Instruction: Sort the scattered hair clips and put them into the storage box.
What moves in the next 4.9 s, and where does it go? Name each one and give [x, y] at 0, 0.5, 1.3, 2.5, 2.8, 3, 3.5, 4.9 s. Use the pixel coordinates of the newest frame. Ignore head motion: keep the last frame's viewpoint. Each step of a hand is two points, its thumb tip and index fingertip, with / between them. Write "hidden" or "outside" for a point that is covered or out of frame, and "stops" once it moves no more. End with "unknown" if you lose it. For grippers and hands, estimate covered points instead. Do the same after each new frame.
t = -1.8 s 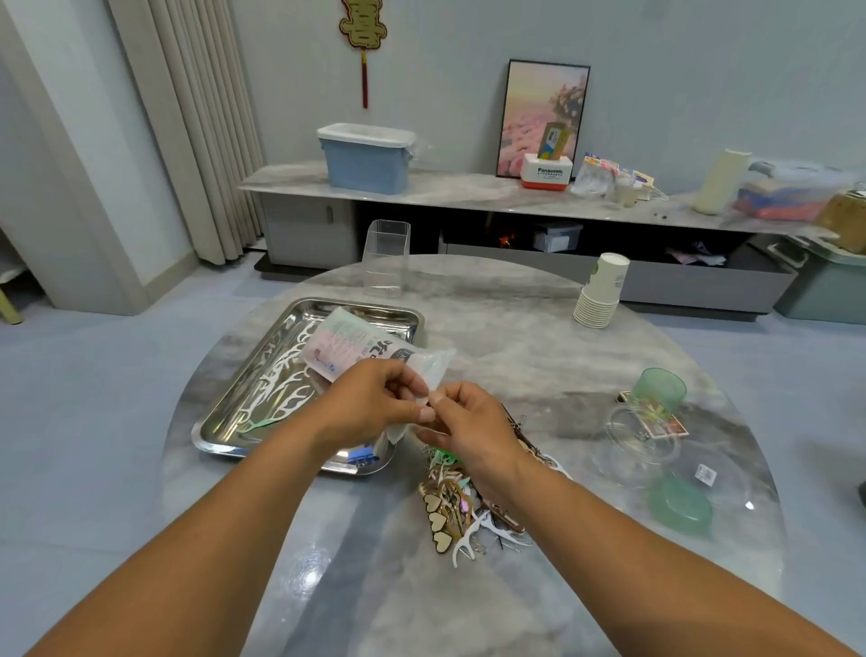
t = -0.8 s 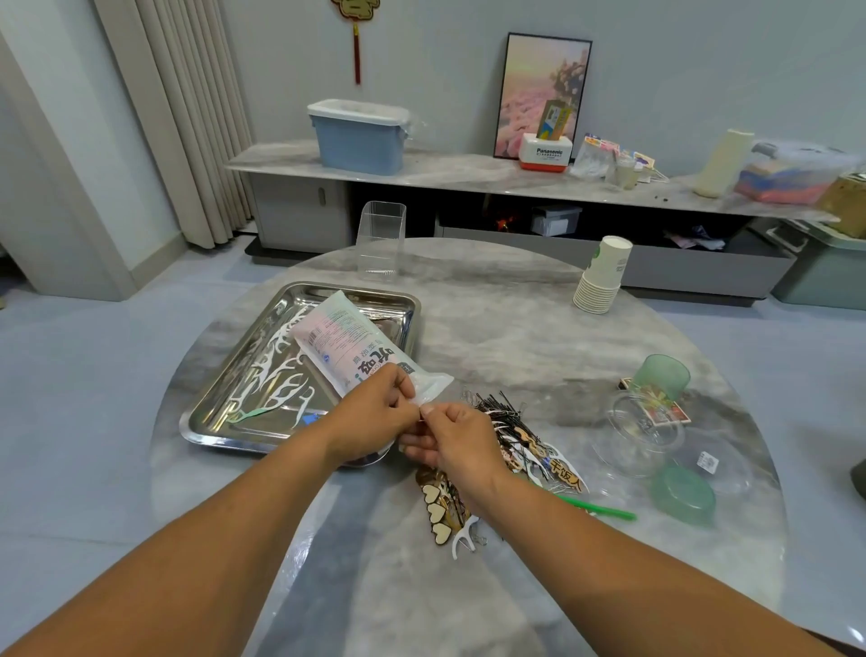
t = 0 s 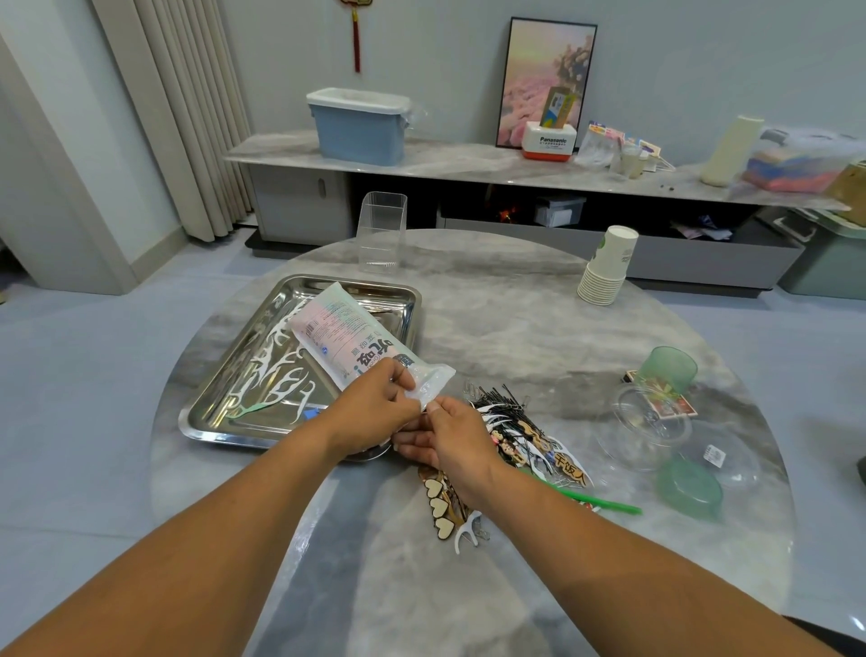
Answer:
green drinking straw: [571, 496] [571, 496] [571, 496] [571, 496] [571, 496] [571, 496] [537, 476] [485, 380]
left hand: [416, 403]/[412, 387] [413, 403]/[412, 387] [418, 414]/[416, 393] [404, 350]/[391, 360] [409, 374]/[400, 382] [412, 381]/[402, 390] [403, 366]/[392, 376] [414, 358]/[400, 368]
right hand: [426, 405]/[402, 409] [428, 405]/[402, 409] [421, 410]/[407, 418] [442, 398]/[437, 407] [515, 450]/[520, 436] [542, 489]/[540, 448] [535, 449]/[522, 441] [453, 363]/[463, 369]

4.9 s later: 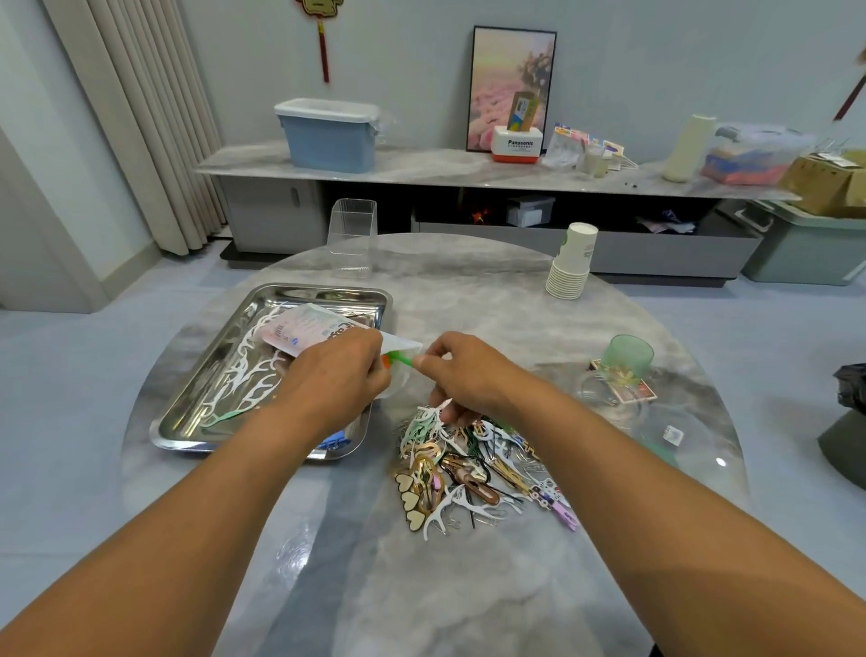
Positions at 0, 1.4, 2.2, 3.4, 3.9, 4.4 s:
plastic bag of colorful straws: [332, 336] [303, 333] [386, 296] [370, 308] [377, 303] [398, 316]
left hand: [379, 357]/[366, 366] [389, 345]/[376, 348] [381, 312]/[383, 277] [364, 260]/[366, 260] [361, 249]/[368, 246] [402, 277]/[408, 272]
right hand: [417, 359]/[427, 365] [390, 366]/[376, 374] [424, 272]/[421, 291] [428, 288]/[426, 289] [456, 293]/[475, 311] [408, 341]/[413, 271]

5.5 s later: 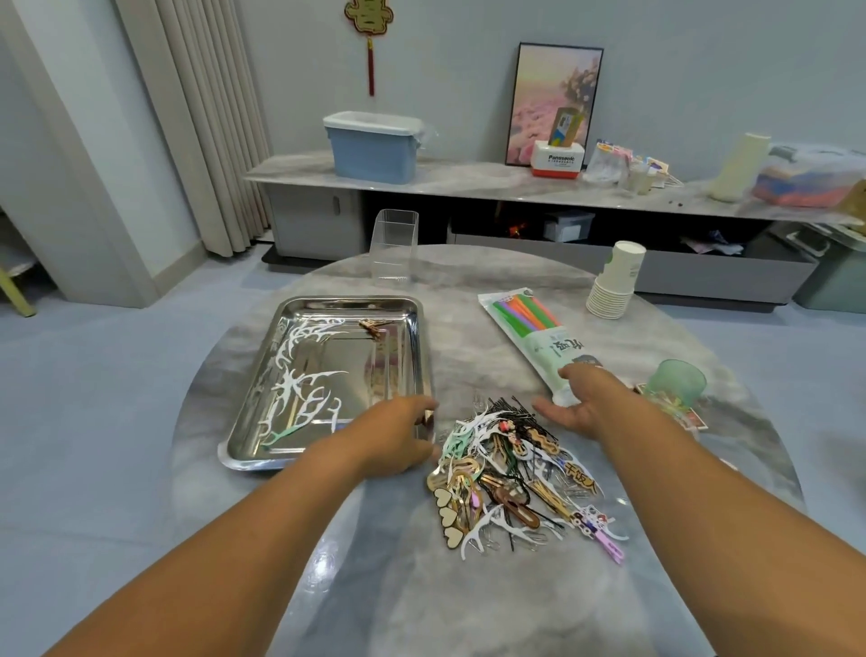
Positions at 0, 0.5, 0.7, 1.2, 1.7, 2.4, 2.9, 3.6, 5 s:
stainless steel tray: [336, 379] [344, 380] [345, 380] [371, 357] [424, 331] [431, 279] [282, 317] [315, 358] [275, 363]
pile of hair clips and floss picks: [507, 477] [507, 477] [507, 477] [507, 477] [507, 477] [507, 477] [507, 477] [495, 458] [503, 463]
blue binder clip: [341, 438] [341, 438] [341, 438] [341, 438] [341, 438] [341, 438] [341, 438] hidden [442, 423]
left hand: [435, 449]/[435, 399] [254, 423]/[237, 413] [248, 425]/[248, 423] [298, 348]/[311, 303] [335, 300]/[392, 259] [339, 287]/[383, 230] [194, 366]/[179, 330] [226, 422]/[221, 377] [457, 429]/[458, 386]
right hand: [553, 374]/[560, 372] [483, 378]/[475, 381] [432, 420]/[432, 416] [446, 428]/[447, 443] [450, 418]/[442, 416] [467, 414]/[456, 411] [452, 410]/[446, 398] [382, 467]/[387, 416] [512, 377]/[535, 370]

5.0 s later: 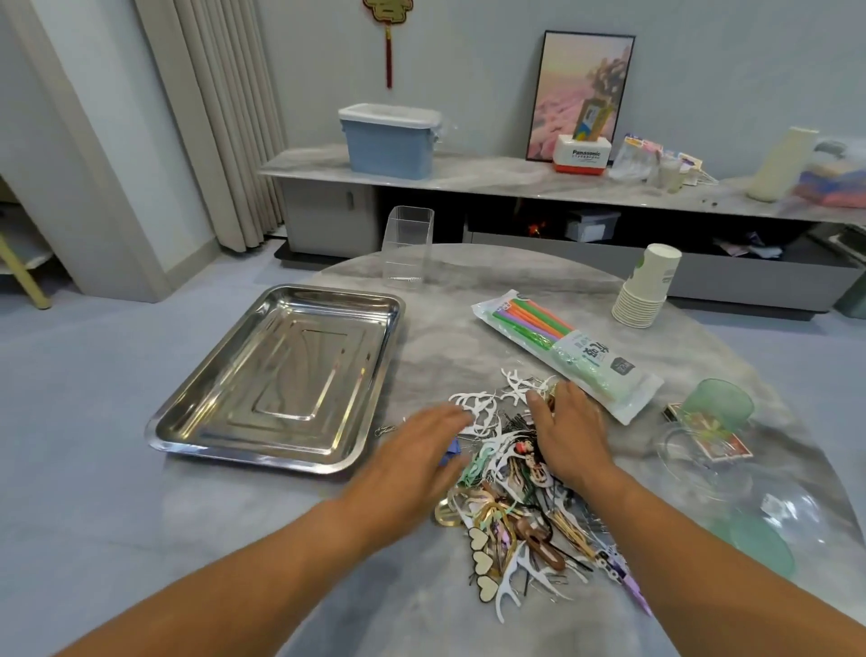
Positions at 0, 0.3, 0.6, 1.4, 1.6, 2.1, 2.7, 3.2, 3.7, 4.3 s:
clear plastic storage box: [407, 242] [407, 242] [407, 242] [407, 242] [407, 242] [407, 242] [407, 242] [411, 234] [446, 227] [517, 389]
pile of hair clips and floss picks: [521, 494] [521, 489] [519, 496] [510, 565] [513, 564] [510, 562] [502, 559] stops
blue binder clip: [453, 447] [435, 552] stops
left hand: [470, 453]/[472, 404] [450, 442]/[403, 400] [465, 397]/[438, 366] [501, 488]/[506, 444] [490, 505]/[488, 449] [501, 521]/[504, 474] [449, 351]/[445, 310] [421, 272]/[425, 260] [435, 253]/[439, 259] [466, 401]/[472, 409]
right hand: [532, 392]/[557, 383] [539, 377]/[561, 370] [522, 369]/[528, 354] [510, 485]/[489, 455] [570, 499]/[557, 460] [566, 531]/[558, 486] [481, 349]/[492, 314] [447, 295]/[450, 269] [492, 253]/[496, 223] [574, 382]/[554, 383]

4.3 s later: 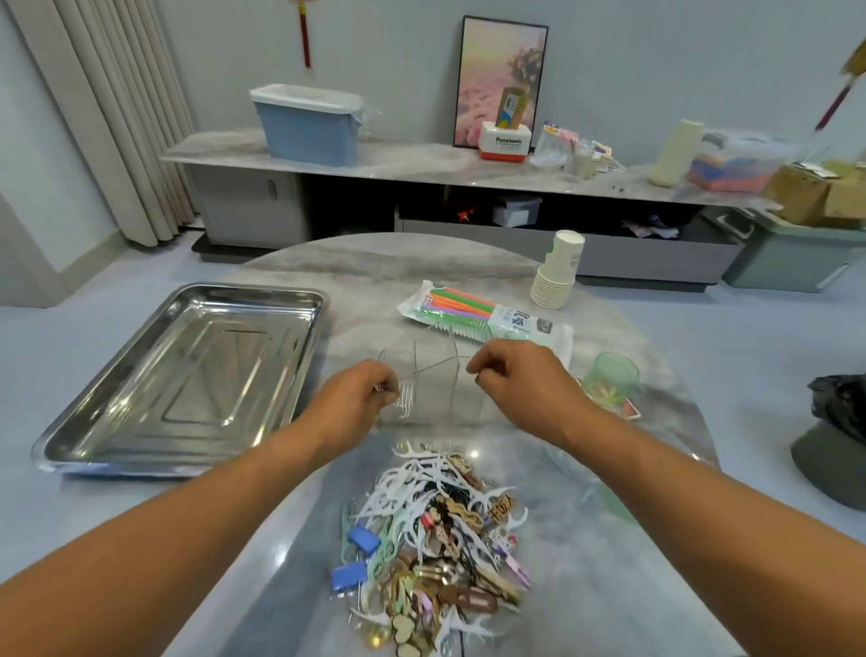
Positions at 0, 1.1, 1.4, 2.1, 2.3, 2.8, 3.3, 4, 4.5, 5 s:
clear plastic storage box: [430, 379] [423, 421] stops
hair clip with cream hearts: [405, 637] [382, 541] [376, 517] [412, 358] hidden hidden hidden hidden hidden hidden
brown oval hair clip: [468, 597] [456, 499] [453, 473] [453, 329] [438, 351] hidden hidden hidden hidden hidden
left hand: [387, 394]/[393, 401] [397, 636]/[404, 581] [377, 546]/[380, 523] [413, 383]/[410, 359] [416, 413]/[410, 369] [410, 430]/[409, 397] [402, 552]/[414, 498] [404, 509]/[414, 476] [430, 512]/[427, 504] [427, 510]/[419, 484]
right hand: [483, 369]/[466, 371] [464, 579]/[447, 566] [447, 515]/[458, 519] [426, 351]/[436, 347] [420, 367]/[431, 364] [421, 394]/[427, 401] [446, 558]/[422, 487] [460, 494]/[450, 496] [483, 483]/[484, 489] [472, 535]/[484, 507]

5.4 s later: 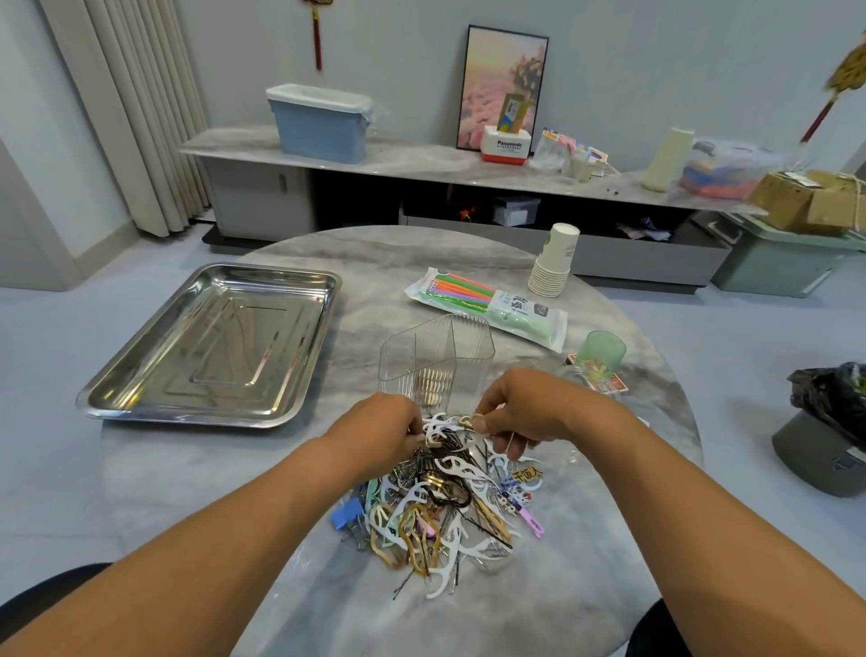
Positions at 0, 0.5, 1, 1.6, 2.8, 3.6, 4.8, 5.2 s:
blue binder clip: [369, 464] [369, 464] [369, 464] [369, 464] [369, 464] [369, 464] hidden [350, 361]
blue binder clip: [348, 513] [348, 513] [348, 513] hidden hidden [414, 331] [393, 391] hidden
gold hair clip with dark ornament: [415, 431] [417, 340] hidden hidden hidden hidden hidden hidden
small gold hair clip: [468, 423] [468, 320] hidden hidden hidden hidden hidden hidden
purple hair clip: [529, 522] [529, 522] [529, 522] [529, 505] [436, 350] hidden hidden hidden
left hand: [420, 433]/[420, 435] [412, 353]/[408, 341] [425, 344]/[424, 339] [355, 539]/[360, 484] [338, 508]/[348, 490] [413, 377]/[389, 335] [353, 452]/[340, 410] [361, 349]/[358, 360]
right hand: [475, 423]/[475, 426] [460, 308]/[461, 320] [470, 355]/[471, 361] [508, 507]/[499, 467] [436, 321]/[446, 306] [426, 323]/[424, 334] [383, 339]/[380, 355] [387, 356]/[376, 361]

